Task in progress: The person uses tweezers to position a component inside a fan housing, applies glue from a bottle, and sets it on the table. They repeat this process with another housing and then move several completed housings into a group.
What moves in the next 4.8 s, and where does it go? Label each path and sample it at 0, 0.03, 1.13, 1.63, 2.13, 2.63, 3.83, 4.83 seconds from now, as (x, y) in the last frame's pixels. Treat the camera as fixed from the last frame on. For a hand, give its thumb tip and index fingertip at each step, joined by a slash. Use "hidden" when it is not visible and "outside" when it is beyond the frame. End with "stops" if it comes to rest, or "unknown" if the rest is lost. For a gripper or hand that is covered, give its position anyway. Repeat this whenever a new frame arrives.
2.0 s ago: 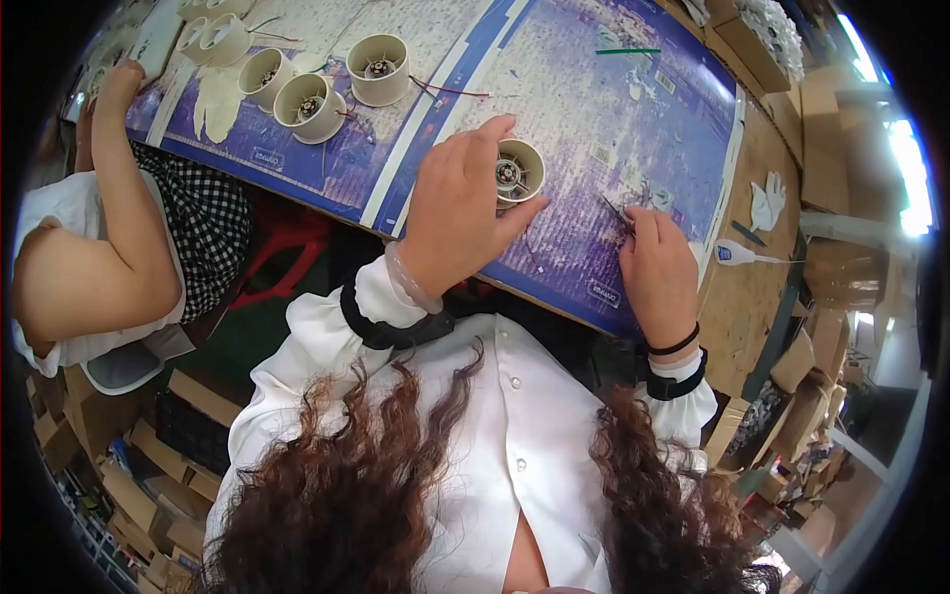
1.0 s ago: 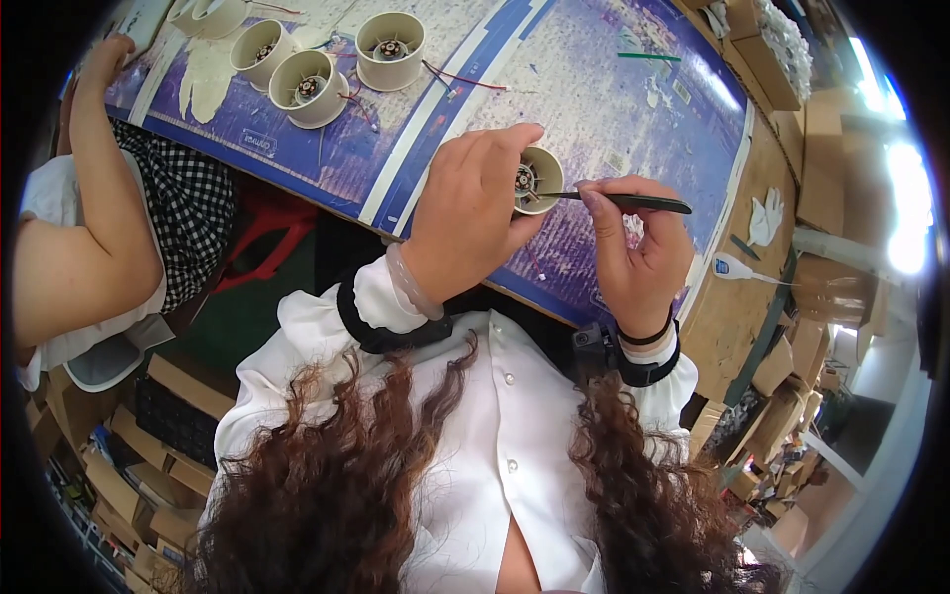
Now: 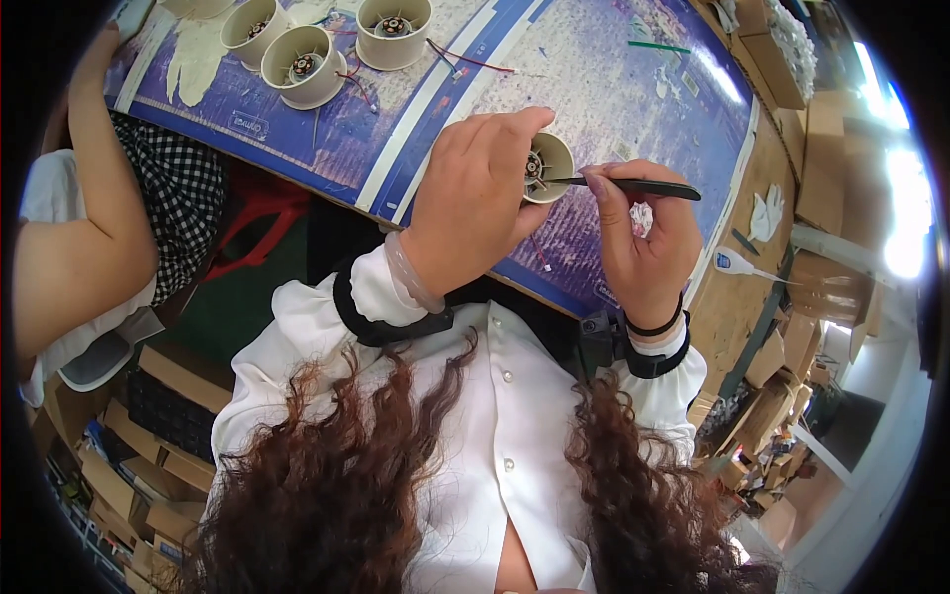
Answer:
cream fan housing with motor: (545, 166) (545, 166) (544, 165) (492, 125) (493, 137) (497, 144) (523, 171) (496, 151)
dark green tweezers: (627, 186) (627, 186) (620, 190) (717, 193) (571, 174) (570, 196) (616, 201) (662, 201)

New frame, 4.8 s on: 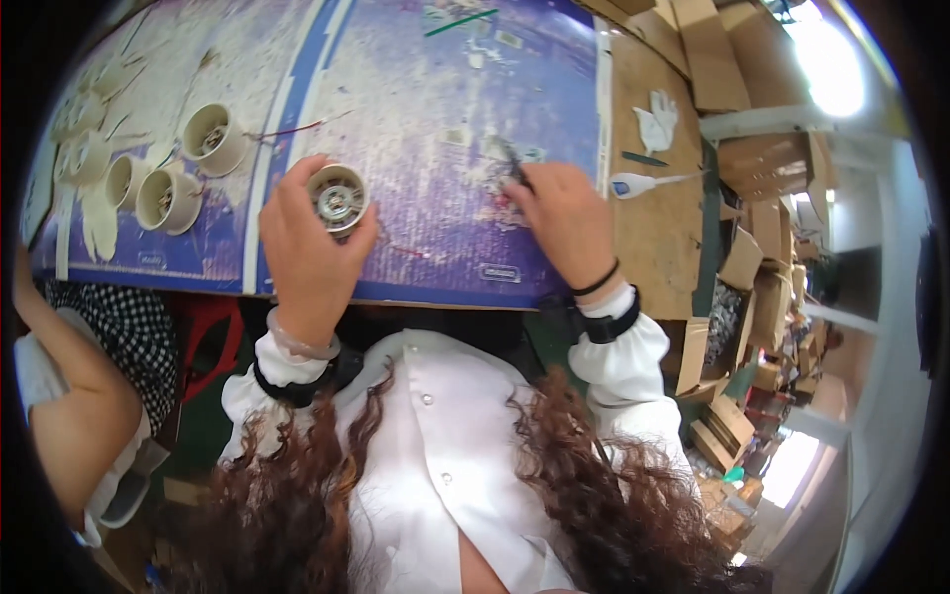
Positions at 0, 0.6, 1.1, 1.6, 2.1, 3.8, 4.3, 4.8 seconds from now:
dark green tweezers: (514, 163) (506, 187) stops
small white glue bottle: (632, 184) (628, 180) (484, 231) (482, 250) (479, 257) (464, 260) stops
left hand: (363, 209)/(322, 160) (355, 208)/(302, 159) (367, 209)/(315, 158) (365, 212)/(308, 159) (364, 212)/(310, 158) (375, 215)/(326, 159) stops
right hand: (518, 184)/(533, 175) (617, 186)/(625, 176) (484, 240)/(487, 217) (483, 261)/(484, 235) (483, 266)/(483, 241) (497, 264)/(502, 238) stops

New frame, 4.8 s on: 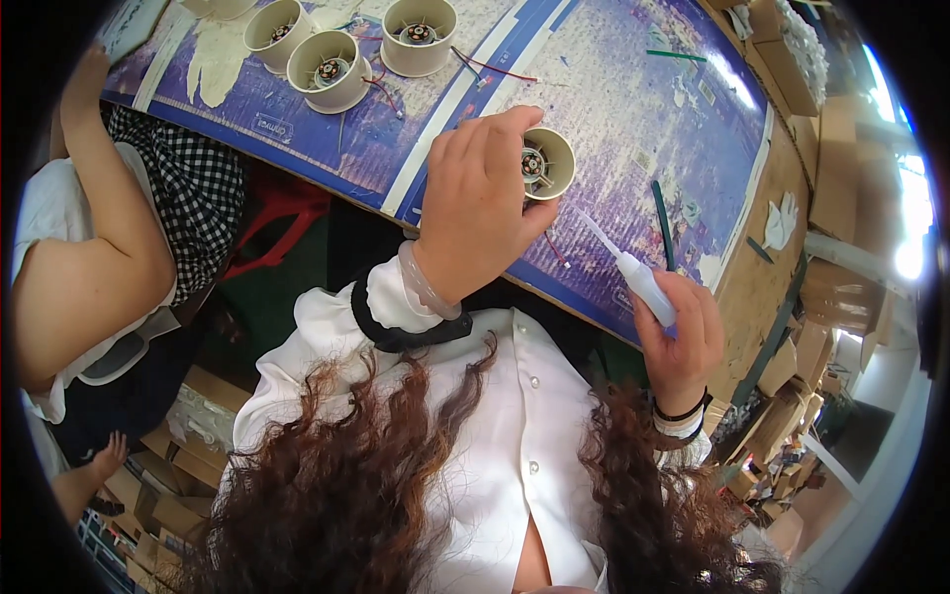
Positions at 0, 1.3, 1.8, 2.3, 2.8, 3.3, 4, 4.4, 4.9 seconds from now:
cream fan housing with motor: (543, 163) (539, 158) (444, 129) (405, 113) (420, 90) (353, 54) stops
small white glue bottle: (644, 288) (726, 283) (742, 237) (758, 256) stops
cream fan housing with motor: (417, 36) (417, 36) (417, 36) (417, 36) (431, 28) outside stops
cream fan housing with motor: (328, 71) (328, 71) (328, 71) (328, 71) (338, 56) (273, 51) (264, 51) stops
cream fan housing with motor: (278, 31) (278, 31) (278, 31) (278, 31) (278, 31) (233, 22) stops
left hand: (545, 192)/(539, 116) (546, 184)/(533, 112) (476, 158)/(435, 86) (442, 139)/(355, 70) (429, 125)/(302, 58) (380, 85)/(255, 46) (473, 188)/(480, 156) (464, 191)/(473, 161) (456, 182)/(464, 157)
right hand: (637, 293)/(660, 272) (715, 287)/(713, 266) (726, 234)/(732, 224) (747, 279)/(766, 274) (454, 42)/outside (356, 18)/outside outside outside outside

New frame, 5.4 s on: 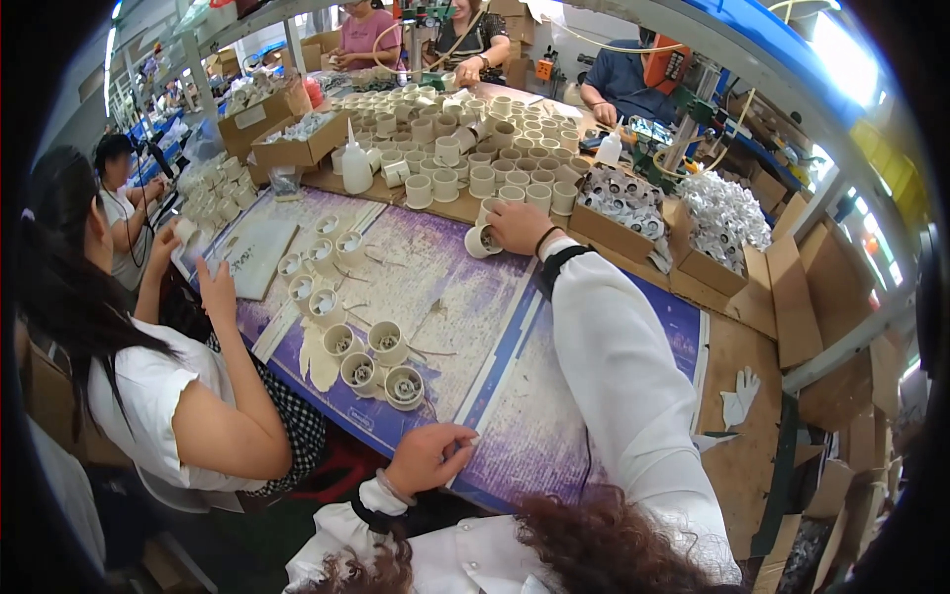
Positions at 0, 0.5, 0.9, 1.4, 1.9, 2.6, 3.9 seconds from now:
cream fan housing with motor: (481, 241) (578, 333) (591, 354) (589, 360) (589, 360) (589, 360) hidden
cream fan housing with motor: (488, 212) (578, 287) (581, 293) (583, 294) (588, 280) (593, 316) hidden
cream fan housing with motor: hidden (516, 211) (516, 211) (516, 211) (516, 211) (516, 211) (439, 195)
left hand: (468, 450)/(471, 437) (469, 439)/(470, 425) (470, 435)/(471, 422) (467, 440)/(468, 425) (462, 430)/(465, 417) (469, 440)/(472, 426) (473, 458)/(478, 440)
right hand: (487, 231)/(494, 225) (584, 312)/(588, 306) (586, 327)/(591, 322) (592, 312)/(586, 309) (607, 286)/(595, 278) (587, 316)/(586, 292) (448, 176)/(445, 176)

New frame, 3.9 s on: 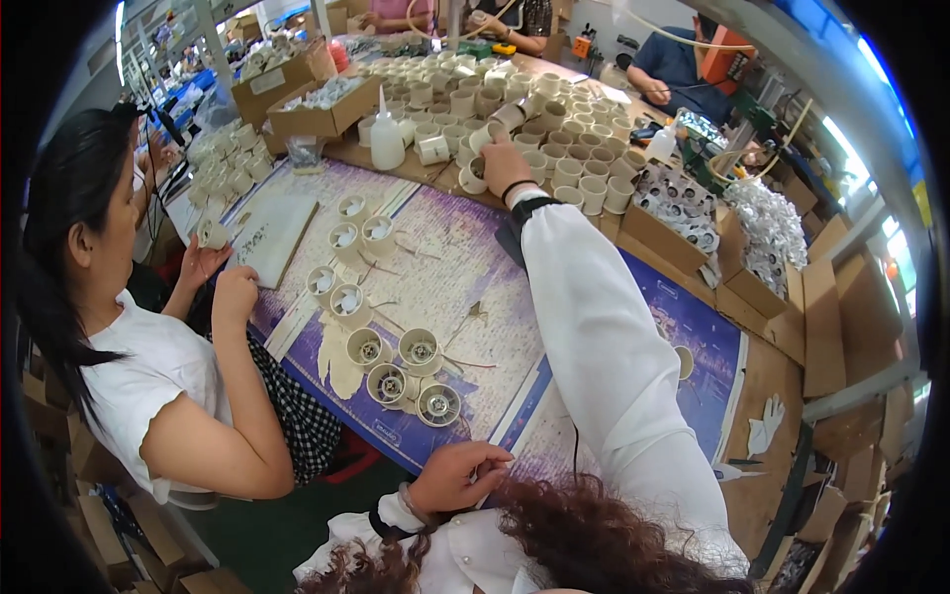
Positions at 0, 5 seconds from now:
cream fan housing with motor: (487, 140) (651, 471)
cream fan housing with motor: (473, 175) (621, 429)
left hand: (501, 476)/(508, 458) outside

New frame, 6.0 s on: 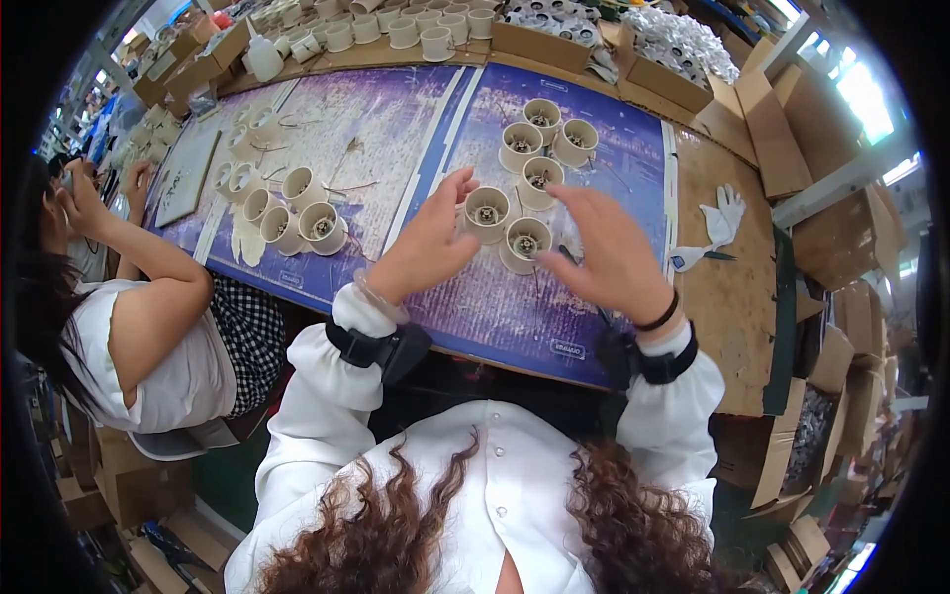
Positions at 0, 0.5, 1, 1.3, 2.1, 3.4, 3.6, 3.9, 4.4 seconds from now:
cream fan housing with motor: (485, 214) (461, 241) (467, 272) (476, 280) (472, 291) (475, 281) (474, 285) (479, 284) (485, 288)
cream fan housing with motor: (525, 244) (537, 218) stops
left hand: (482, 225)/(470, 174) (467, 269)/(461, 208) (476, 304)/(469, 243) (482, 304)/(473, 249) (489, 311)/(471, 257) (490, 305)/(469, 256) (494, 301)/(467, 255) (498, 298)/(471, 255) (495, 303)/(477, 262)
right hand: (545, 251)/(549, 189) (531, 238)/(533, 188) (506, 303)/(503, 277) (504, 294)/(502, 274) (517, 310)/(519, 300) (506, 312)/(504, 303) (510, 319)/(507, 310) (512, 323)/(509, 313) (610, 306)/(608, 286)

